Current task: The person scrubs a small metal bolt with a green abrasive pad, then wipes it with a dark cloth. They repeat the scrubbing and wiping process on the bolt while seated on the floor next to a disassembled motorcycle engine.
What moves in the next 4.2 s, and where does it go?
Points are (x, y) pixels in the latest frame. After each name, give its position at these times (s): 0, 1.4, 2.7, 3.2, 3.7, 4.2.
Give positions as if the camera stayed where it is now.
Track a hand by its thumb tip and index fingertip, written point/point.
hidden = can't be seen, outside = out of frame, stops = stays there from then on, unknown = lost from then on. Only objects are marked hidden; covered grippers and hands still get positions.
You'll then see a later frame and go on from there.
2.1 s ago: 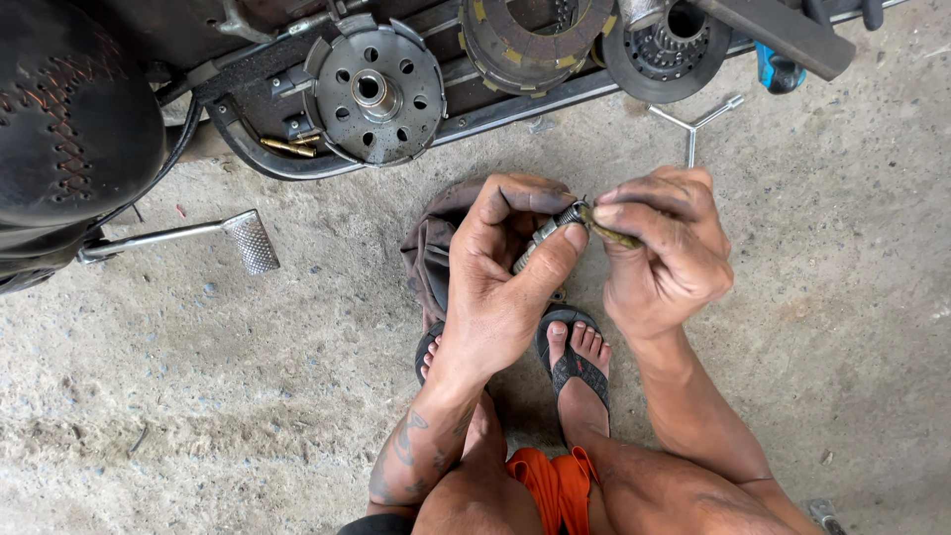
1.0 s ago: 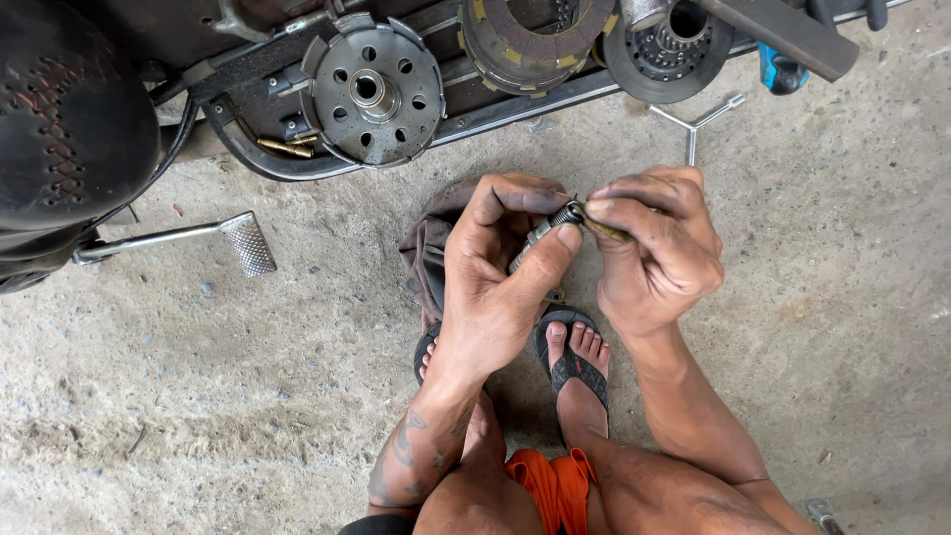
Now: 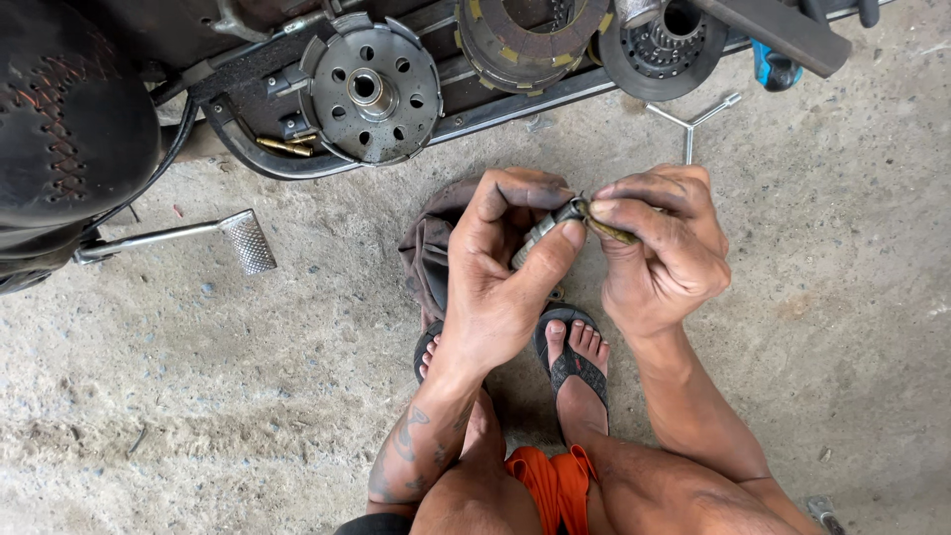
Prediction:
metal spark plug (bolt-like): (551, 226) (550, 221) (556, 216) (560, 217) (561, 219) (586, 225)
small green-grey abrasive pad: (609, 229) (605, 221) (632, 169) (614, 209) (602, 225) (671, 196)
left hand: (575, 227)/(560, 206) (571, 222)/(558, 203) (552, 229)/(547, 198) (570, 222)/(569, 187) (576, 223)/(581, 191) (595, 235)/(594, 196)
right hand: (605, 219)/(599, 208) (602, 206)/(595, 200) (638, 175)/(638, 163) (602, 214)/(615, 175) (615, 200)/(635, 195) (684, 186)/(688, 175)

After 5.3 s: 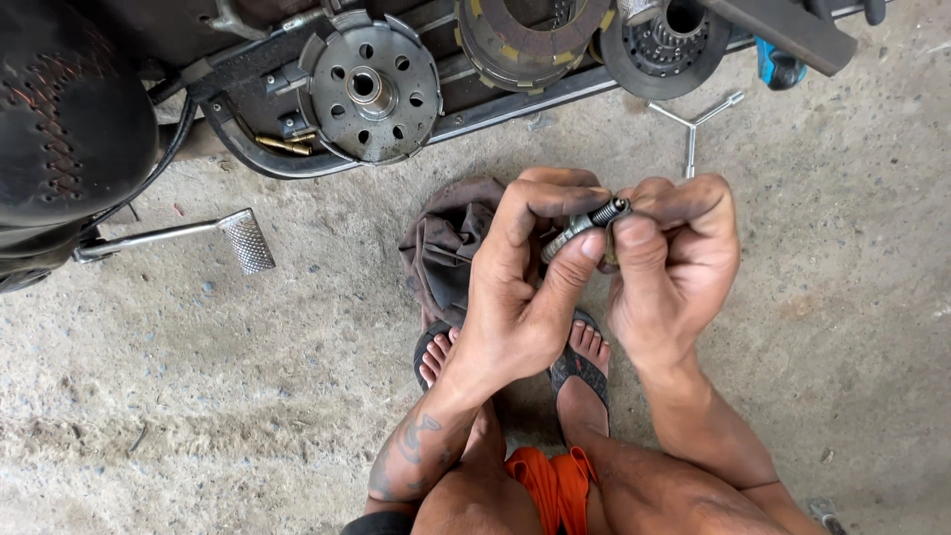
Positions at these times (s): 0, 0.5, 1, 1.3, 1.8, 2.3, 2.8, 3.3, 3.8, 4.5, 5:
small green-grey abrasive pad: (612, 242) (614, 237) (614, 244) (622, 242) (662, 238) (657, 240) (610, 257) (618, 257) (619, 262) (612, 260) (609, 255)
right hand: (632, 226)/(654, 224) (634, 219)/(662, 225) (634, 224)/(664, 228) (644, 224)/(674, 228) (681, 215)/(691, 207) (675, 223)/(683, 207) (629, 234)/(644, 233) (640, 229)/(647, 228) (642, 240)/(650, 232) (639, 238)/(646, 234) (636, 231)/(642, 229)

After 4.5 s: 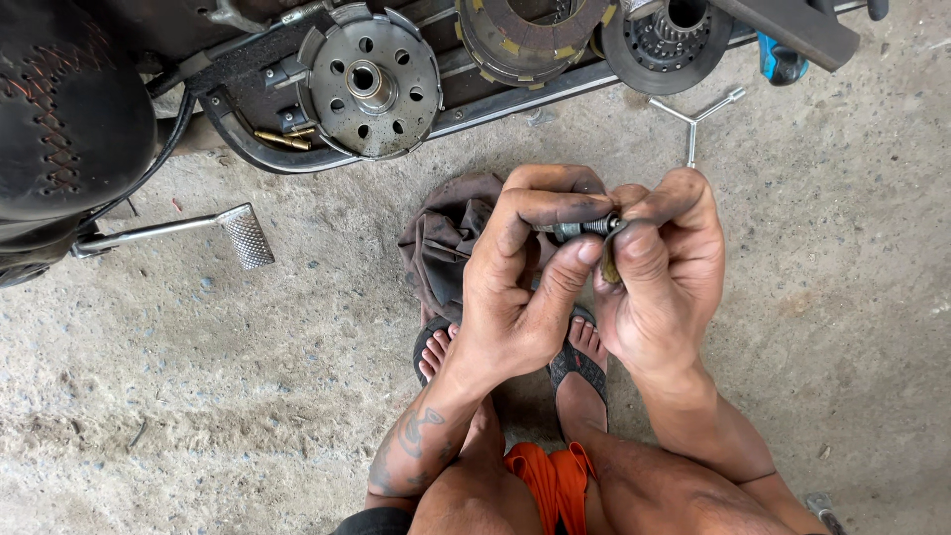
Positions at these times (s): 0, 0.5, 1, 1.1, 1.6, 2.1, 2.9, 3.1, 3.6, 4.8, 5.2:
metal spark plug (bolt-like): (580, 227) (574, 223) (573, 228) (572, 227) (570, 226) (568, 223) (570, 223) (569, 219) (566, 224) (560, 198) (556, 178)
small green-grey abrasive pad: (611, 254) (608, 250) (611, 254) (611, 249) (606, 249) (602, 247) (604, 247) (598, 246) (596, 247) (598, 198) (594, 188)
left hand: (589, 245)/(592, 212) (586, 237)/(589, 204) (590, 242)/(593, 209) (587, 243)/(591, 210) (587, 238)/(584, 211) (582, 235)/(583, 204) (586, 234)/(587, 207) (586, 231)/(582, 202) (583, 234)/(579, 205) (575, 208)/(575, 179) (574, 181)/(570, 158)
right hand: (637, 233)/(645, 229) (635, 225)/(641, 224) (637, 221)/(650, 223) (639, 221)/(650, 218) (634, 222)/(647, 220) (626, 222)/(638, 220) (625, 223)/(642, 223) (622, 224)/(639, 220) (618, 224)/(643, 219) (617, 165)/(637, 166) (609, 160)/(628, 157)

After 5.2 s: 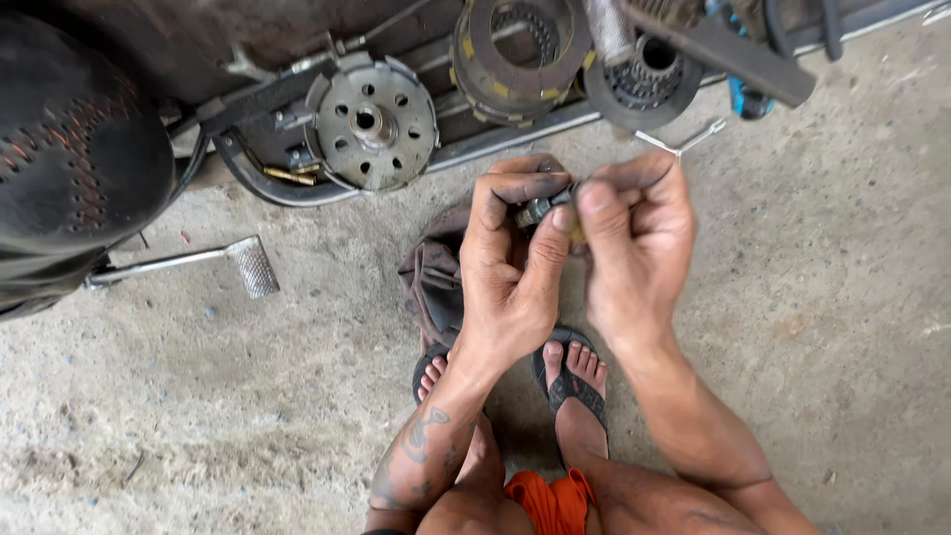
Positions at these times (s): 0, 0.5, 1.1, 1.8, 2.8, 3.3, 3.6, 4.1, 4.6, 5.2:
metal spark plug (bolt-like): (542, 208) (551, 196) (571, 208) (569, 219) (562, 222) (560, 221) (566, 234) (565, 229) (558, 226) (557, 223)
small green-grey abrasive pad: (578, 217) (580, 206) (611, 212) (605, 225) (591, 235) (586, 241) (600, 228) (600, 241) (586, 244) (583, 239)
left hand: (558, 211)/(554, 190) (568, 197)/(570, 167) (589, 212)/(587, 182) (585, 226)/(588, 195) (581, 225)/(580, 196) (577, 224)/(576, 197) (585, 241)/(583, 212) (585, 236)/(588, 208) (578, 230)/(579, 200) (580, 225)/(578, 200)
right hand: (590, 191)/(609, 189) (608, 170)/(623, 172) (633, 176)/(646, 178) (619, 192)/(635, 193) (606, 200)/(620, 198) (607, 205)/(618, 204) (616, 195)/(629, 190) (614, 207)/(629, 204) (604, 213)/(618, 207) (605, 208)/(621, 208)

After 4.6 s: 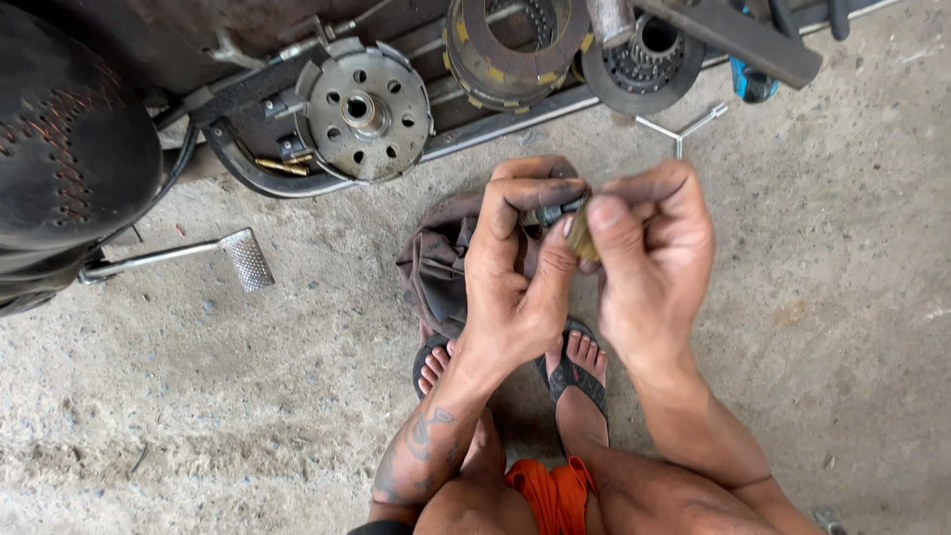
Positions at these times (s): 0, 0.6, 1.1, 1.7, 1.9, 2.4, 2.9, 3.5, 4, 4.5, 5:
metal spark plug (bolt-like): (553, 213) (552, 209) (563, 210) (568, 198) (557, 190) (532, 205) (497, 175) (570, 200) (560, 230) (511, 201) (470, 199)
small green-grey abrasive pad: (582, 230) (580, 224) (596, 196) (663, 166) (633, 189) (588, 210) (563, 198) (606, 181) (642, 202) (581, 159) (450, 134)
left hand: (573, 216)/(574, 185) (575, 211)/(573, 185) (581, 214)/(577, 175) (546, 208)/(568, 173) (536, 201)/(557, 168) (576, 207)/(564, 170) (541, 182)/(531, 146) (556, 216)/(557, 183) (554, 245)/(556, 217) (512, 206)/(509, 189) (465, 196)/(465, 189)
right hand: (600, 198)/(615, 191) (602, 193)/(618, 193) (619, 167)/(635, 165) (688, 125)/(713, 135) (654, 152)/(660, 148) (602, 184)/(615, 165) (564, 223)/(565, 201) (607, 185)/(605, 174) (663, 203)/(675, 194) (579, 173)/(582, 166) (475, 125)/(477, 123)

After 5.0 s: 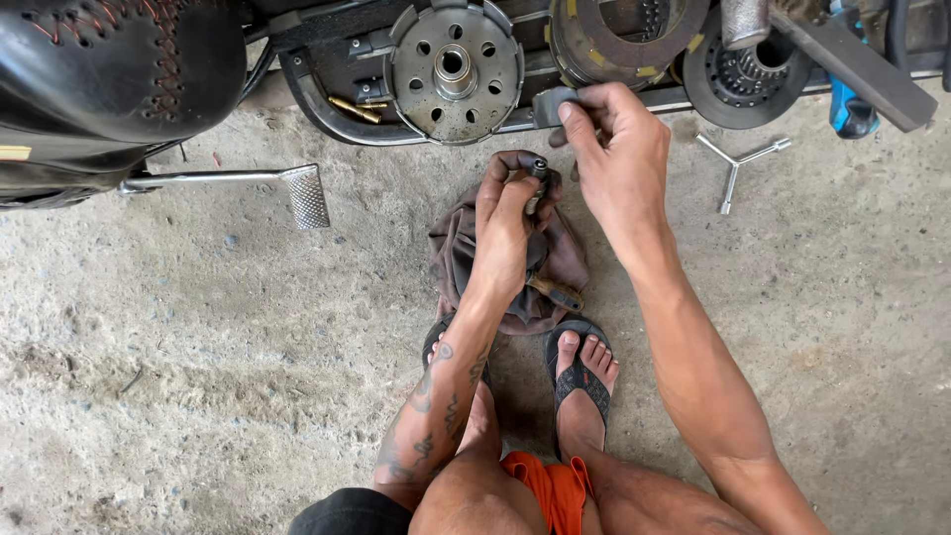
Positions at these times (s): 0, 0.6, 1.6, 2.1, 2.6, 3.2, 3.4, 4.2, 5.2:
metal spark plug (bolt-like): (536, 181) (514, 201) (620, 187) (650, 198) (633, 170) (648, 205) (654, 201) (670, 187) (651, 200)
dark brown-grey cloth: (505, 265) (507, 262) (641, 238) (669, 238) (647, 231) (675, 238) (661, 247) stops
left hand: (532, 177)/(534, 171) (511, 197)/(516, 192) (598, 203)/(637, 169) (642, 222)/(643, 179) (631, 193)/(617, 160) (635, 221)/(650, 181) (647, 228)/(647, 180) (645, 211)/(648, 184) (647, 227)/(643, 181)
right hand: (564, 105)/(565, 105) (555, 214)/(553, 209) (746, 231)/(756, 236) (674, 215)/(686, 183) (655, 208)/(652, 188) (710, 218)/(730, 202) (684, 222)/(687, 209) (674, 211)/(686, 206) (674, 218)/(693, 211)

